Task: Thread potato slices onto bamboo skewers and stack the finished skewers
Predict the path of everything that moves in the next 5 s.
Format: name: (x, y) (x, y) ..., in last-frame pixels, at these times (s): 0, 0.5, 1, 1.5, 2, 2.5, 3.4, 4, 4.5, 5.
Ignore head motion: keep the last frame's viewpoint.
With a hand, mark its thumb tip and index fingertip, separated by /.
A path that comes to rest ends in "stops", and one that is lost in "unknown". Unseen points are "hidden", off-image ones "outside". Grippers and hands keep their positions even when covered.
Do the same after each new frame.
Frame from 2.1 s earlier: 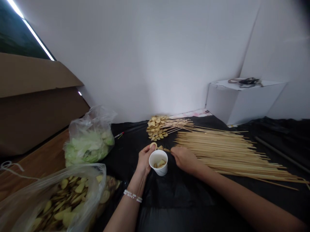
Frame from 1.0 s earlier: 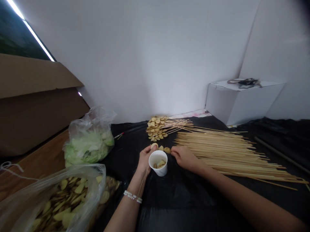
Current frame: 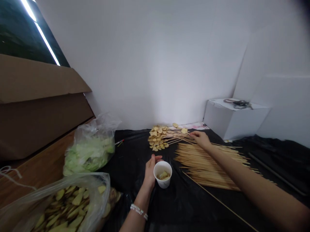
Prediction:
skewer with potato slices: (185, 131) (167, 128) (166, 129) (165, 127) hidden hidden hidden hidden hidden hidden
left hand: (155, 154)/(162, 157) (155, 154)/(161, 158) (154, 154)/(161, 158) (155, 154)/(161, 158) (155, 155)/(161, 159) (155, 155)/(161, 159) (157, 155)/(161, 159) (160, 157)/(161, 159) stops
right hand: (190, 135)/(189, 135) (170, 130)/(169, 132) (171, 134)/(169, 132) (170, 128)/(168, 129) (171, 132)/(169, 132) (171, 131)/(166, 128) (162, 141)/(160, 130) (163, 149)/(160, 130) (163, 149)/(160, 132) (162, 146)/(159, 131)

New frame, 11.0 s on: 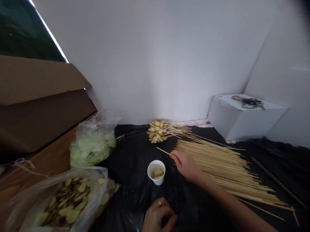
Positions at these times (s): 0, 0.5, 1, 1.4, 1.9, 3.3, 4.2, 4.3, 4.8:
white paper cup: (156, 172) (156, 172) (155, 186) (157, 176) (162, 169) (161, 171) (161, 178) stops
bamboo skewer: (178, 159) (171, 171) (175, 168) (177, 180) (179, 163) (175, 166) (175, 164) (176, 162) (160, 153)
handful of potato slices: (157, 174) (157, 174) (155, 182) (161, 177) hidden (142, 172) (154, 161) (154, 161) (151, 160)
left hand: (173, 217)/(174, 220) (150, 199)/(145, 177) (160, 191)/(150, 170) (169, 186)/(155, 164) (148, 165)/(157, 162) (140, 166)/(141, 160) (152, 155)/(153, 149) (152, 154)/(152, 149) (150, 152)/(154, 150)
right hand: (172, 155)/(171, 158) (164, 169)/(158, 170) (164, 161)/(162, 169) (164, 162)/(165, 179) (164, 160)/(166, 163) (166, 183)/(162, 165) (165, 165)/(165, 169) (165, 162)/(165, 164) (153, 157)/(154, 156)

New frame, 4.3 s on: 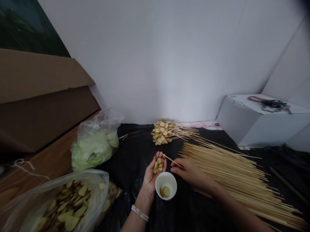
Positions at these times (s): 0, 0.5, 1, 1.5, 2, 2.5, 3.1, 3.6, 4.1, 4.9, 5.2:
white paper cup: (166, 186) (166, 186) (166, 186) (166, 187) (167, 228) stops
bamboo skewer: (184, 169) (165, 157) (180, 155) (180, 181) (178, 212) (194, 178) (194, 178) (192, 172) (186, 185) stops
handful of potato slices: (158, 166) (156, 164) (159, 165) (161, 164) (162, 166) (162, 166) (162, 168) (161, 183) (157, 183) (155, 180) (155, 181)
potato slice: hidden hidden (165, 158) (165, 157) (166, 156) (166, 156) (166, 157) (167, 171) (161, 170) (158, 168) (159, 168)
left hand: (157, 157)/(157, 152) (155, 154)/(159, 153) (157, 153)/(163, 154) (163, 158)/(164, 157) (165, 157)/(164, 156) (165, 156)/(164, 155) (164, 158)/(164, 156) (164, 171)/(164, 170) (159, 171)/(160, 167) (157, 168)/(156, 166) (158, 168)/(157, 166)
right hand: (171, 168)/(172, 170) (158, 161)/(158, 160) (167, 156)/(168, 156) (168, 186)/(171, 180) (171, 220)/(176, 225) (185, 175)/(185, 175) (186, 174)/(187, 174) (184, 172)/(180, 164) (181, 187)/(173, 178) stops

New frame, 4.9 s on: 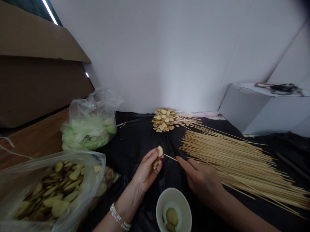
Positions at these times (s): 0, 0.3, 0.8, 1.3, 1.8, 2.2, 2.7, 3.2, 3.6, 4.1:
handful of potato slices: (156, 164) (156, 164) (157, 166) (159, 167) (161, 168) hidden hidden hidden hidden (157, 166)
potato slice: (160, 151) (161, 151) (163, 153) (164, 153) (166, 155) (164, 152) (162, 152) (164, 153) (164, 154) (161, 151)
left hand: (159, 151)/(158, 150) (160, 151)/(158, 150) (162, 153)/(160, 152) (164, 154)/(162, 153) (166, 155)/(166, 155) (163, 152)/(164, 152) (162, 152)/(163, 152) (164, 153)/(165, 155) (165, 154)/(165, 155) (162, 151)/(162, 153)
right hand: (187, 167)/(176, 158) (187, 168)/(177, 158) (187, 168)/(177, 159) (186, 168)/(178, 162) (187, 167)/(179, 165) (184, 164)/(180, 160) (188, 165)/(183, 168) (187, 164)/(185, 170) stops

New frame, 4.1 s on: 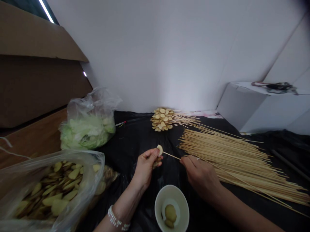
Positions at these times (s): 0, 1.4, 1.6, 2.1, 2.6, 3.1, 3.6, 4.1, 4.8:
handful of potato slices: (155, 164) hidden hidden (158, 167) (158, 166) (156, 165) (154, 164) (160, 168) hidden
potato slice: (160, 150) (162, 153) (160, 151) (162, 152) (163, 153) (162, 151) (159, 149) (166, 154) (168, 157)
left hand: (160, 150)/(161, 152) (162, 152)/(163, 153) (160, 150)/(161, 152) (163, 152)/(164, 154) (163, 152)/(164, 154) (162, 151)/(163, 152) (159, 149)/(159, 151) (166, 154)/(167, 157) (170, 158)/(170, 161)

